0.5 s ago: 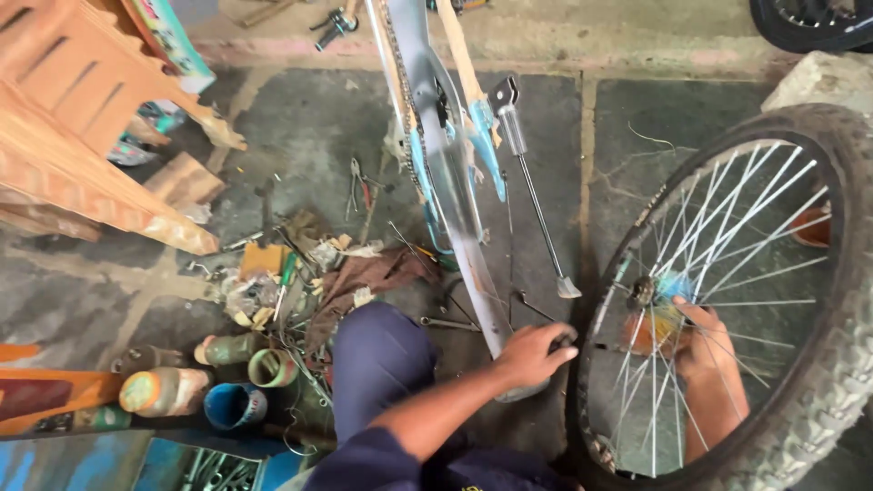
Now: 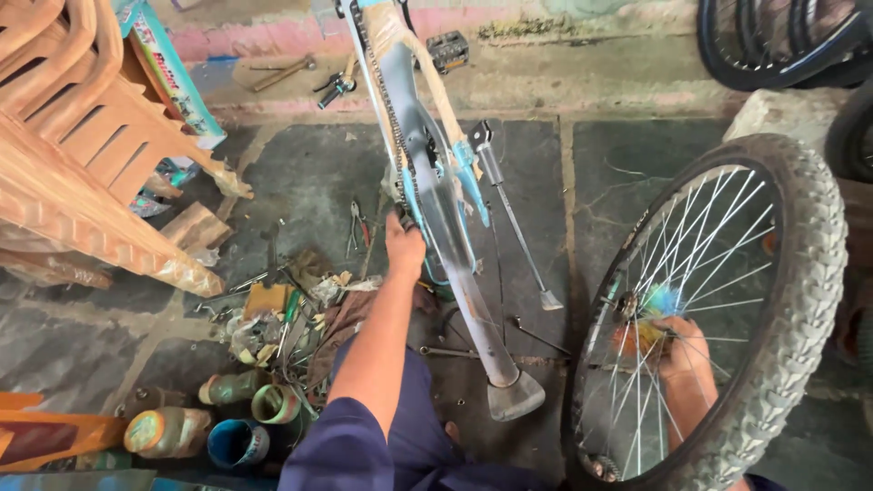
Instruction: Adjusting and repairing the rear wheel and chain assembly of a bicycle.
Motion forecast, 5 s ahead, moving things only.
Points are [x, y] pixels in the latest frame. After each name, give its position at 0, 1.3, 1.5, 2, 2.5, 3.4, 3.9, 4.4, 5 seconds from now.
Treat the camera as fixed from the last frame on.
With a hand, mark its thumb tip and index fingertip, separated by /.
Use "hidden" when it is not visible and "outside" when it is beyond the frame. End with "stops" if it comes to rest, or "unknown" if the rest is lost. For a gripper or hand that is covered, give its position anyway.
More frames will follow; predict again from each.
bicycle rear wheel with colorful hub brush: [682, 311] outside [798, 238] [661, 230] [557, 215] [528, 219] [531, 222] [530, 241] [542, 246]
bicycle chain: [387, 123] [426, 164] [417, 166] [420, 168] [416, 163] [424, 146] [435, 145] [445, 160] [450, 167]
left hand: [411, 224]/[397, 206] [473, 255]/[458, 252] [472, 264]/[460, 260] [458, 275]/[443, 266] [456, 291]/[445, 276] [489, 283]/[475, 259] [469, 275]/[461, 260] [464, 267]/[455, 251] [468, 271]/[460, 261]
right hand: [665, 319]/[670, 313] outside [863, 315]/[841, 255] [692, 251]/[691, 181] [549, 225]/[549, 180] [518, 230]/[520, 182] [527, 235]/[527, 186] [530, 249]/[526, 204] [528, 256]/[524, 215]

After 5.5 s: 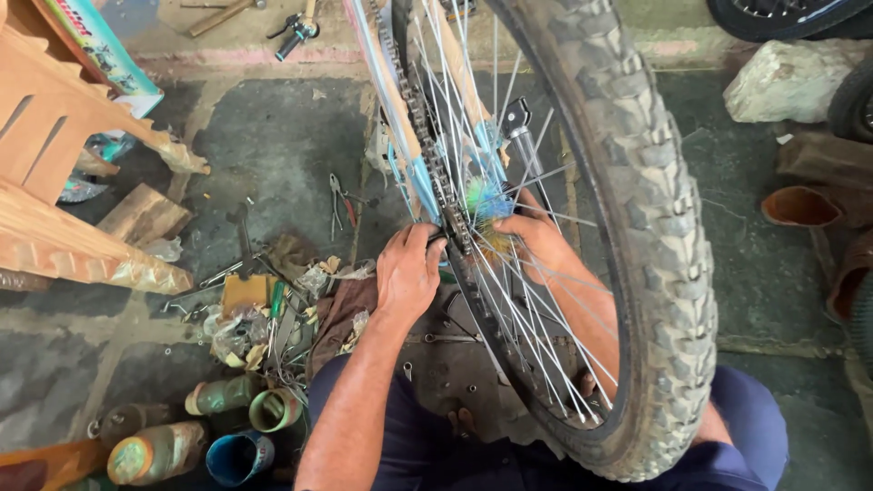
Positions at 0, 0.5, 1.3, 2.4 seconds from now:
bicycle rear wheel with colorful hub brush: [518, 215] [518, 220] [520, 215] [536, 223]
bicycle chain: [420, 130] [418, 131] [435, 147] [432, 122]
left hand: [441, 242]/[433, 233] [438, 242]/[429, 234] [451, 236]/[442, 228] [392, 188]/[391, 190]
right hand: [500, 224]/[497, 185] [546, 231]/[557, 189] [623, 407]/[682, 337] [653, 422]/[676, 352]

